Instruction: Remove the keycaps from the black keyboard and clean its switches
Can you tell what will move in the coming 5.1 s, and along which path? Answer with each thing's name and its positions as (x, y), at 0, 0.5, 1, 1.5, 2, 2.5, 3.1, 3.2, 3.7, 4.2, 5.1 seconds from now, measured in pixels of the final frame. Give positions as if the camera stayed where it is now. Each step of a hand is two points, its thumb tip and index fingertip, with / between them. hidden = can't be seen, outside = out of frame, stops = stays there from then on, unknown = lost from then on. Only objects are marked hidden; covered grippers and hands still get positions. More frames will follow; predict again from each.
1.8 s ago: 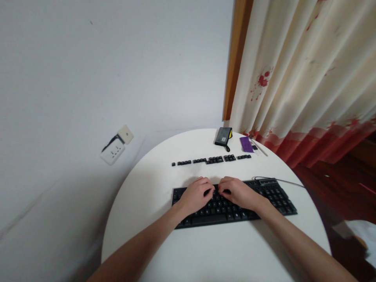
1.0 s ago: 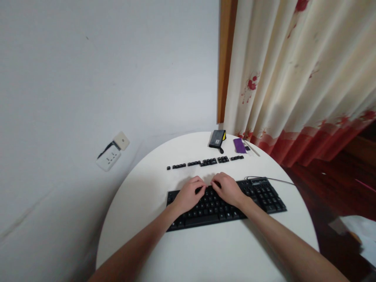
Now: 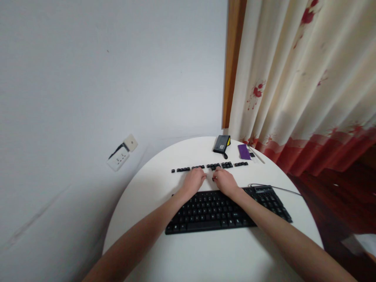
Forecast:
black keycap: (206, 176) (218, 190) (219, 196) (220, 196) hidden hidden hidden hidden hidden hidden hidden
black keycap: (214, 179) (221, 183) (225, 195) (225, 194) hidden hidden hidden hidden hidden hidden hidden
wide black keycap: (218, 168) (218, 168) (218, 168) (218, 168) (218, 168) (218, 168) (218, 168) (218, 168) (218, 168) (218, 168) (219, 175)
left hand: (205, 176)/(205, 180) (218, 191)/(220, 190) (220, 197)/(222, 199) (219, 198)/(223, 200) (214, 201)/(223, 199) (219, 204)/(222, 202) (218, 202)/(222, 200) (218, 202)/(222, 199) (218, 201)/(223, 199) (217, 200)/(223, 198) (212, 175)/(214, 174)
right hand: (216, 178)/(214, 181) (222, 183)/(221, 184) (226, 196)/(225, 198) (226, 195)/(225, 198) (225, 196)/(225, 199) (224, 196)/(225, 201) (224, 197)/(225, 202) (224, 197)/(225, 203) (225, 198)/(226, 204) (226, 197)/(229, 204) (223, 173)/(222, 176)

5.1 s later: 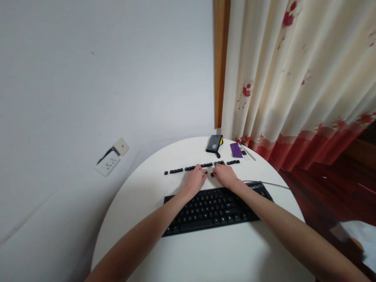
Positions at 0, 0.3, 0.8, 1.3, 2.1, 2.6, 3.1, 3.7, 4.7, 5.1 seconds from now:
black keycap: (206, 172) (208, 177) (221, 193) (222, 195) hidden hidden hidden hidden hidden hidden
wide black keycap: (213, 175) (213, 179) (229, 188) (229, 192) hidden hidden hidden hidden hidden hidden
black keycap: (217, 165) (217, 165) (217, 165) (217, 165) (217, 165) (217, 165) (217, 165) (217, 168) (237, 189) (238, 191)
black keycap: (221, 165) (221, 165) (221, 165) (221, 165) (221, 165) (221, 165) (221, 165) (221, 168) (240, 183) (242, 189)
left hand: (205, 174)/(207, 174) (206, 177)/(207, 179) (221, 194)/(224, 194) (220, 197)/(225, 197) (221, 199)/(224, 198) (220, 199)/(224, 195) (218, 188)/(221, 187) (216, 172)/(218, 171) (239, 194)/(238, 191) (238, 192)/(241, 193)
right hand: (216, 172)/(215, 175) (217, 178)/(216, 179) (231, 188)/(230, 189) (230, 194)/(229, 198) (229, 194)/(232, 200) (232, 186)/(231, 190) (234, 181)/(231, 179) (226, 171)/(223, 170) (242, 184)/(241, 185) (244, 190)/(242, 192)

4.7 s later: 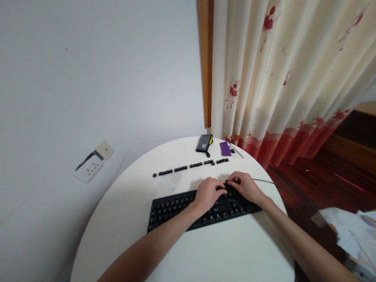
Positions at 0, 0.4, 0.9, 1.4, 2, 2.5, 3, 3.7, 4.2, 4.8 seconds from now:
black keycap: (213, 164) (213, 164) (213, 164) (213, 164) (213, 164) (213, 164) (213, 164) (213, 164) (216, 169) (233, 187)
black keycap: (218, 161) (218, 161) (218, 161) (218, 161) (218, 161) (218, 161) (218, 161) (219, 165) (225, 172) (238, 182)
left hand: (226, 192)/(226, 189) (226, 191)/(228, 192) (224, 191)/(228, 192) (226, 192)/(228, 196) (225, 191)/(228, 193) (224, 195)/(227, 194) (217, 185)/(221, 180) (212, 169)/(214, 165) (217, 168)/(218, 169) (232, 187)/(235, 189)
right hand: (229, 182)/(229, 183) (231, 189)/(230, 190) (230, 190)/(230, 194) (230, 188)/(230, 194) (230, 188)/(230, 194) (229, 190)/(231, 196) (232, 179)/(230, 184) (222, 168)/(219, 167) (225, 173)/(223, 174) (239, 184)/(238, 185)

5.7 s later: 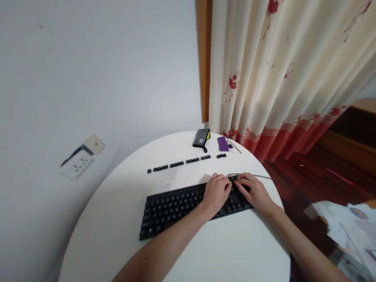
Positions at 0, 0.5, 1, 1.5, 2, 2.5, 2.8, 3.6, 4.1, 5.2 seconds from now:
black keycap: (219, 157) (219, 157) (219, 157) (219, 157) (219, 157) (219, 157) (219, 157) (219, 157) (219, 155) (240, 178)
black keycap: (224, 155) (224, 155) (224, 155) (224, 155) (224, 155) (224, 155) (224, 155) (224, 155) (224, 155) (244, 171)
left hand: (230, 184)/(232, 187) (231, 185)/(233, 188) (232, 185)/(233, 187) (233, 186)/(235, 188) (232, 186)/(233, 188) (233, 187)/(233, 188) (233, 188)/(232, 191) (228, 184)/(231, 183) (219, 156)/(218, 153) (239, 178)/(241, 178)
right hand: (237, 184)/(235, 187) (238, 184)/(236, 186) (238, 184)/(236, 187) (237, 184)/(235, 187) (238, 184)/(235, 187) (238, 184)/(236, 187) (237, 185)/(236, 188) (244, 177)/(241, 180) (227, 158)/(225, 153) (244, 172)/(241, 172)

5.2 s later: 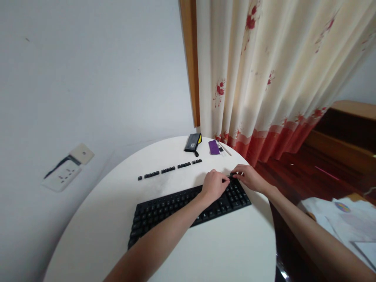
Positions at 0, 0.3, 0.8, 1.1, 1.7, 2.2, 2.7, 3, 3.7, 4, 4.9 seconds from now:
left hand: (228, 180)/(230, 180) (229, 184)/(231, 186) (229, 187)/(231, 187) (229, 187)/(232, 188) (230, 188)/(231, 187) (230, 191)/(231, 187) (230, 192)/(231, 187) (231, 193)/(231, 187) (231, 193)/(235, 183) stops
right hand: (233, 175)/(230, 175) (236, 182)/(231, 183) (237, 183)/(232, 186) (239, 180)/(233, 175) (238, 182)/(230, 181) (233, 194)/(232, 180) (232, 194)/(231, 181) (233, 194)/(232, 181) (235, 193)/(235, 177) (237, 192)/(233, 180) (238, 190)/(235, 182)

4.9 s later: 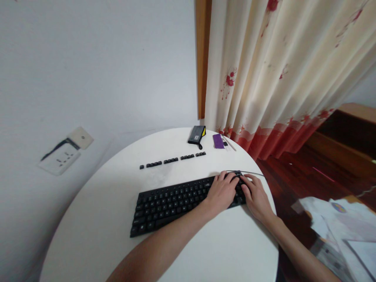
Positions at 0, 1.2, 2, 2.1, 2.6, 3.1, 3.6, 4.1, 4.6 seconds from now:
black keycap: (142, 167) (142, 167) (142, 167) (142, 167) (142, 167) (142, 167) (143, 181) (147, 201) (144, 204)
black keycap: (148, 165) (148, 165) (148, 165) (148, 165) (148, 165) (148, 165) (149, 175) (158, 193) (158, 194)
left hand: (235, 188)/(241, 179) (151, 182)/(158, 181) (141, 195)/(149, 190) (141, 196)/(149, 196) (141, 189)/(144, 193) (142, 174)/(142, 164) (142, 182)/(144, 181) (142, 204)/(147, 202) (141, 204)/(145, 203)
right hand: (243, 185)/(240, 177) (230, 190)/(226, 180) (142, 240)/(139, 233) (145, 239)/(137, 228) (148, 229)/(141, 223) (145, 171)/(146, 166) (145, 178)/(144, 177) (155, 196)/(154, 194) (155, 197)/(154, 195)

